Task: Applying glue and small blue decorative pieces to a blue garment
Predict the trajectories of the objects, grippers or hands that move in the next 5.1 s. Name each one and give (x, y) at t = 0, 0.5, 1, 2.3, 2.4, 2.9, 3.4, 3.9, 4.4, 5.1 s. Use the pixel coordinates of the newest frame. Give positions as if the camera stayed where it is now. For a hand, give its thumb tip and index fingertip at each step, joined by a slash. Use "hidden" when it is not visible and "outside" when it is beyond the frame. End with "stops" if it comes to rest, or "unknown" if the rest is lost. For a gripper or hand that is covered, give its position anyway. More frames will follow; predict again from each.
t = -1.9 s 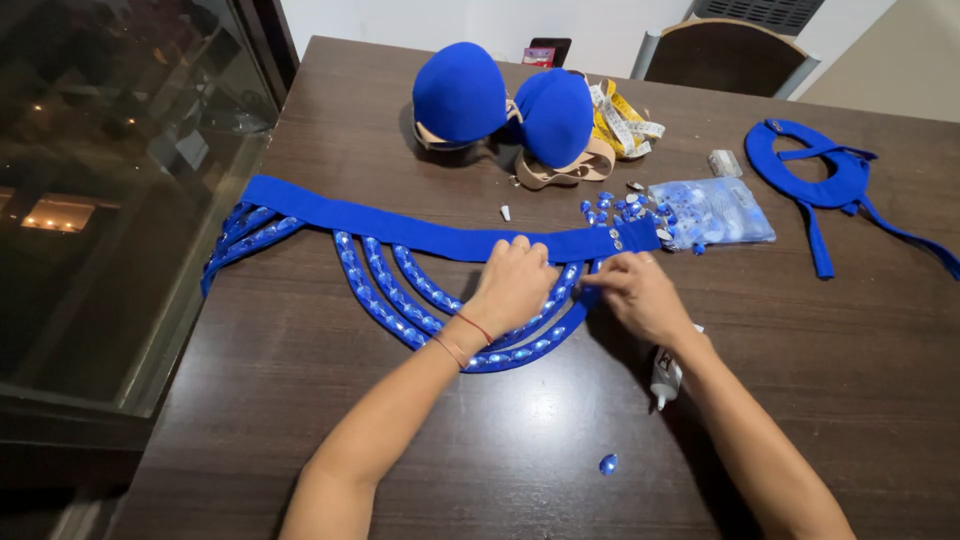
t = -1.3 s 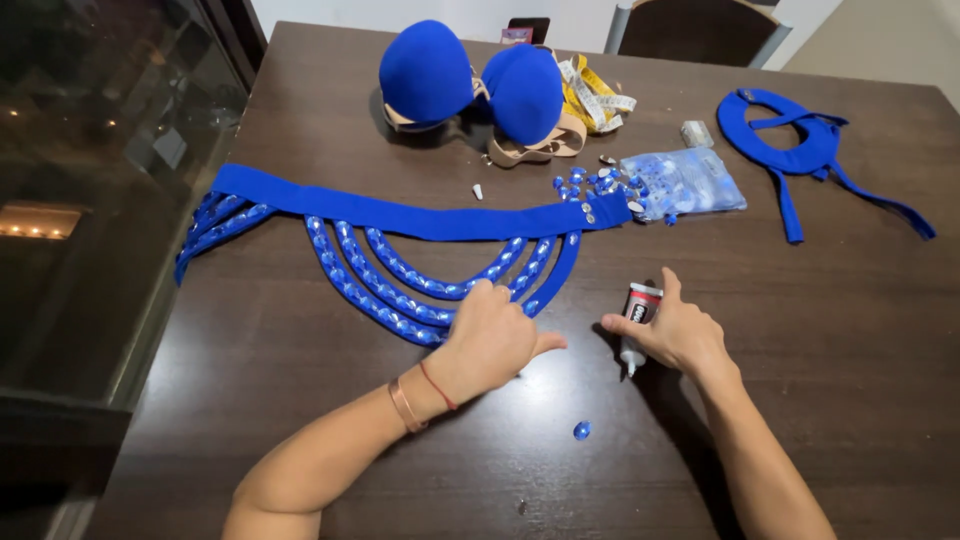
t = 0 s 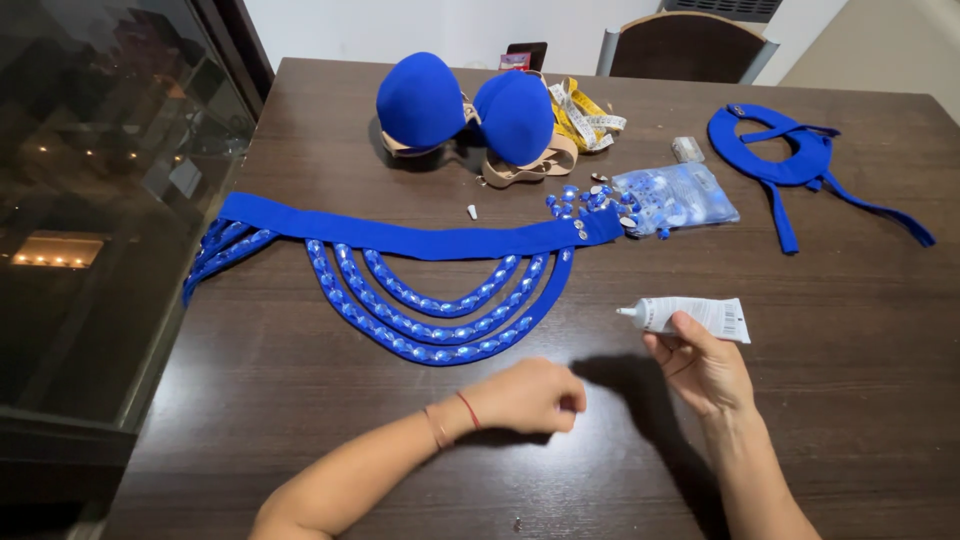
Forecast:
B-7000 glue tube: (687, 318) (694, 348) (688, 368) (685, 375) (685, 374) (684, 380) (695, 374) (655, 328) (643, 320) (643, 320)
blue teardrop rhinestone: hidden (567, 323) (582, 334) (587, 340) (586, 338) (582, 333) (574, 329) (552, 303) (552, 336) (555, 322)
left hand: (569, 419)/(578, 409) (570, 324)/(575, 305) (574, 338)/(577, 308) (576, 341)/(577, 310) (575, 340)/(577, 309) (572, 334)/(573, 303) (564, 328)/(566, 297) (548, 302)/(536, 269) (560, 340)/(526, 296) (557, 349)/(532, 311)
right hand: (677, 311)/(675, 307) (658, 345)/(669, 326) (635, 347)/(637, 333) (637, 343)/(641, 341) (642, 340)/(641, 338) (639, 347)/(643, 348) (637, 347)/(636, 337) (631, 339)/(656, 305) (565, 370)/(565, 327) (562, 361)/(562, 348)

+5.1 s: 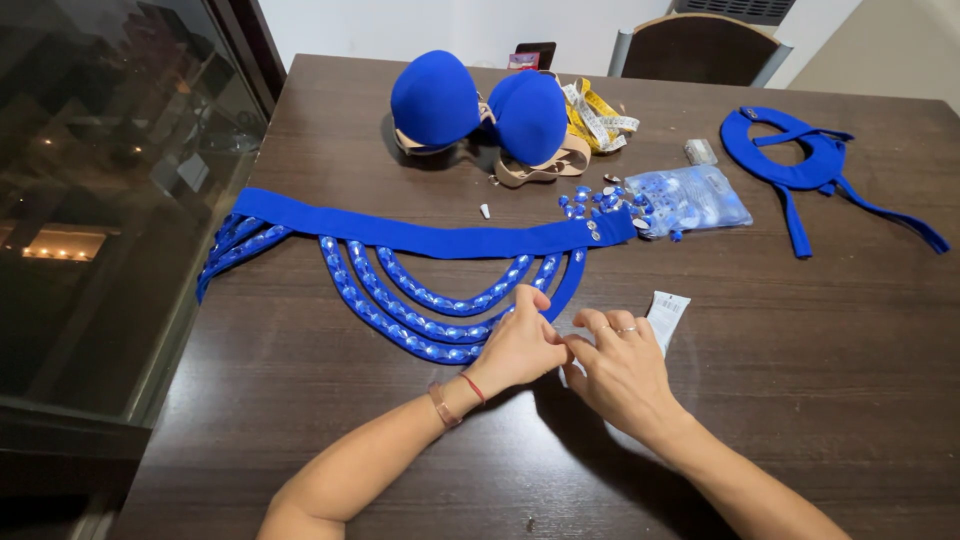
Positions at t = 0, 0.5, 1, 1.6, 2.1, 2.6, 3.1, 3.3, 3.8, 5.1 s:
blue teardrop rhinestone: (566, 322) (568, 314) (548, 310) stops
left hand: (568, 349)/(543, 310) (542, 303)/(526, 276) (521, 309)/(532, 310) (516, 303)/(519, 300) (516, 299)/(517, 297) (516, 298)/(517, 297) (515, 295)/(514, 294) (510, 293)/(512, 292) (515, 296)/(514, 293) (529, 308)/(541, 290)
right hand: (572, 361)/(573, 349) (570, 323)/(577, 306) (557, 320)/(559, 301) (554, 326)/(544, 302) (556, 324)/(537, 307) (556, 322)/(540, 308) (559, 320)/(539, 300) (575, 293)/(564, 277) (552, 317)/(558, 301) (557, 309)/(565, 290)

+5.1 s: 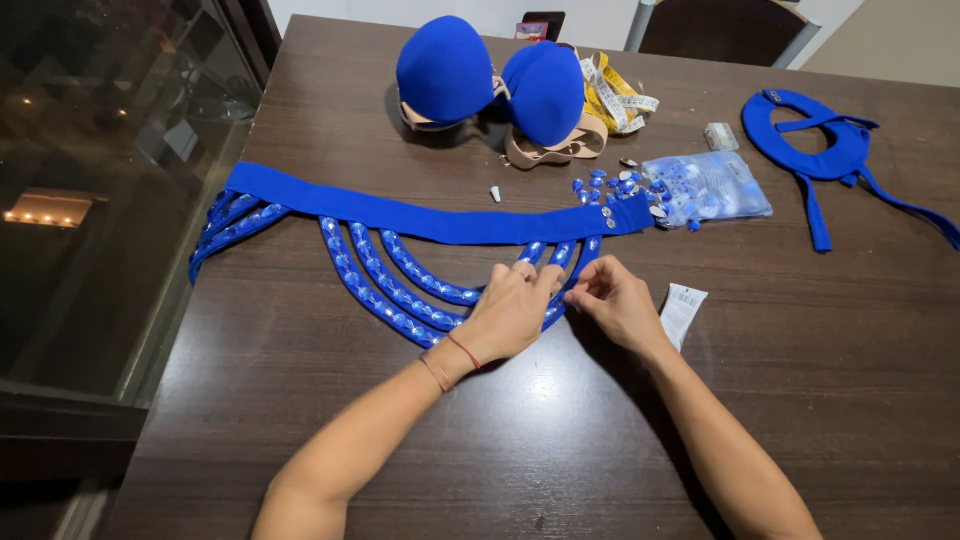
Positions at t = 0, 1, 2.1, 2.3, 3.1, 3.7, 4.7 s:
B-7000 glue tube: (678, 316) (678, 316) (678, 316) (678, 316) (678, 316) (678, 316) (721, 329)
left hand: (543, 300)/(556, 282) (539, 306)/(565, 279) (552, 247)/(512, 215) (550, 235)/(507, 198) (527, 228)/(511, 228) (540, 229)/(500, 183) (632, 181)/(632, 178)
right hand: (569, 301)/(579, 281) (568, 305)/(580, 283) (564, 308)/(557, 295) (566, 291)/(564, 275) (644, 292)/(640, 285) (574, 324)/(572, 310) (693, 351)/(723, 297)

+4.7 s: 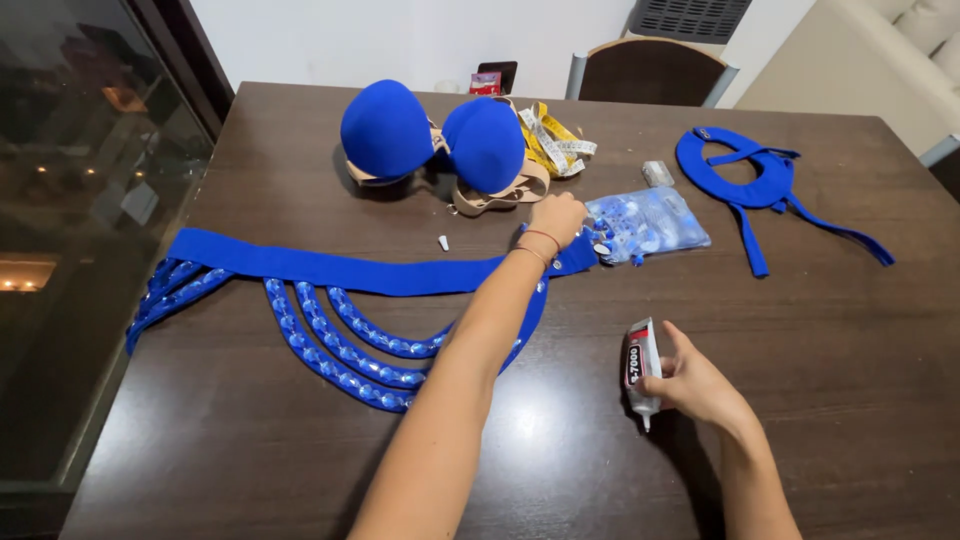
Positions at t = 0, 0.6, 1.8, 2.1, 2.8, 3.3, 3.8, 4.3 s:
B-7000 glue tube: (643, 370) (684, 330) (595, 408) (592, 410) (638, 446) (635, 458) (639, 456) (653, 443)
left hand: (578, 219)/(578, 216) (576, 216)/(579, 214) (555, 445)/(556, 423) (554, 445)/(550, 418) (547, 430)/(551, 403) (548, 429)/(556, 402) (547, 429)/(554, 399) (544, 424)/(548, 395)
right hand: (641, 386)/(667, 329) (670, 335)/(662, 325) (586, 400)/(571, 393) (578, 413)/(573, 382) (592, 417)/(594, 404) (587, 428)/(591, 420) (591, 423)/(597, 414) (602, 414)/(602, 401)

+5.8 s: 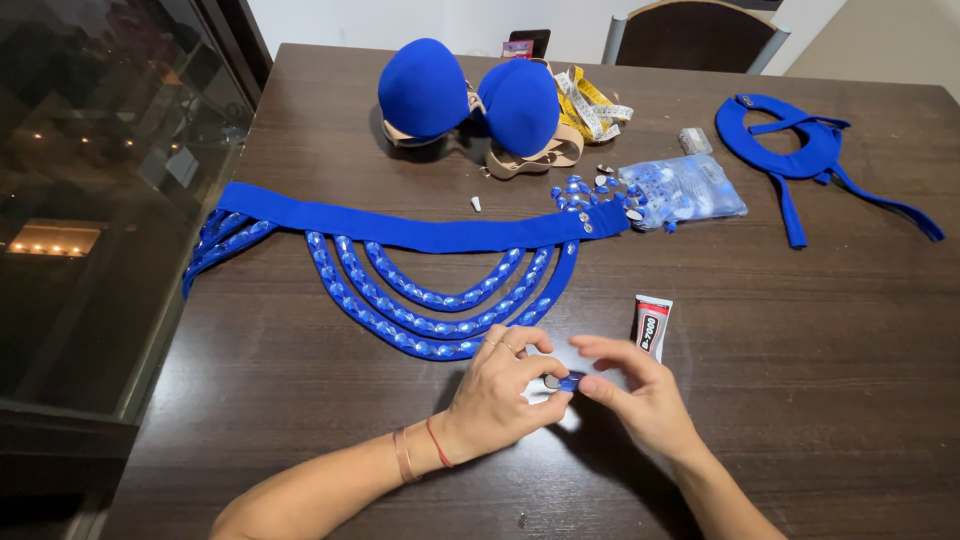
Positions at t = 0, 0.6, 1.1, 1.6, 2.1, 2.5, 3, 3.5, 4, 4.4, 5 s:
B-7000 glue tube: (648, 333) (648, 333) (648, 333) (648, 333) (648, 333) (648, 333) (648, 333) (648, 333) (648, 333) (643, 342) (679, 328)
blue teardrop rhinestone: (570, 382) (562, 376) (553, 290) stops
blue teardrop rhinestone: (550, 382) (550, 382) (550, 382) (550, 382) (550, 382) (550, 382) (550, 382) hidden hidden hidden (568, 351)
left hand: (566, 390)/(562, 376) (562, 386)/(544, 365) (576, 451)/(562, 446) (583, 463)/(563, 451) (583, 465)/(561, 451) (583, 465)/(561, 449) (585, 468)/(563, 456) (575, 415)/(553, 418) (543, 400)/(567, 392) (559, 390)/(569, 389) (562, 363)/(558, 322)
right hand: (583, 385)/(581, 356) (573, 384)/(566, 364) (561, 299)/(552, 289) (558, 299)/(546, 290) (557, 299)/(545, 290) (569, 296)/(550, 267) (570, 310)/(550, 300) (600, 307)/(595, 285) (721, 312)/(716, 337) (625, 343)/(672, 325) (652, 341)/(657, 322)

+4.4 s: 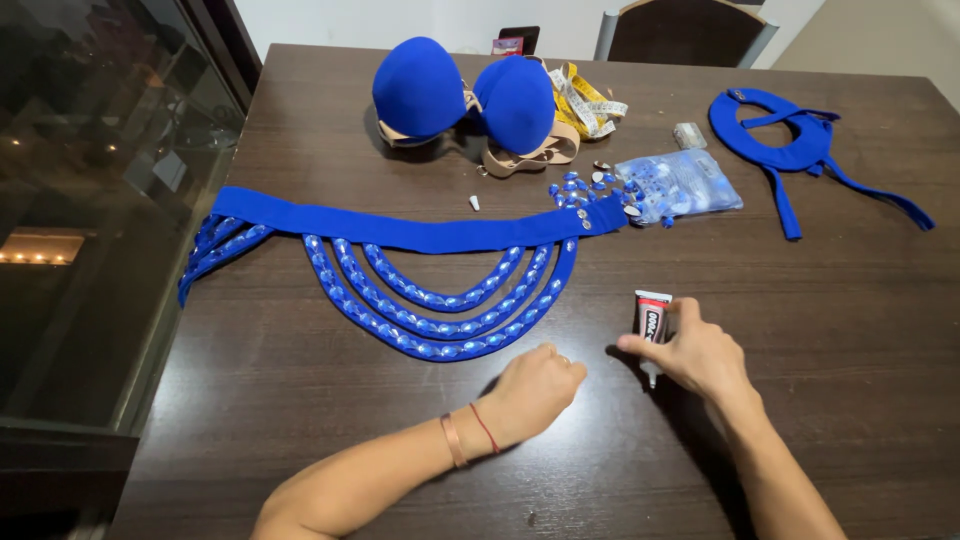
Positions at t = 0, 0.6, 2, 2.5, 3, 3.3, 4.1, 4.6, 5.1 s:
B-7000 glue tube: (650, 332) (687, 316) (631, 371) (635, 372) (629, 376) (668, 321) (646, 326) stops
blue teardrop rhinestone: hidden (570, 344) (567, 355) (569, 356) (565, 355) (568, 347) (593, 360) (595, 359) (569, 269)
left hand: (560, 384)/(570, 382) (564, 357)/(559, 316) (559, 368)/(567, 326) (559, 367)/(567, 327) (559, 366)/(565, 326) (561, 358)/(558, 320) (584, 360)/(563, 337) (587, 363)/(571, 341) (582, 385)/(566, 354)
right hand: (625, 336)/(670, 317) (652, 333)/(656, 314) (608, 360)/(612, 361) (616, 364)/(617, 362) (612, 369)/(611, 366) (631, 336)/(657, 299) (596, 372)/(609, 351) (591, 363)/(602, 349) (572, 280)/(573, 262)

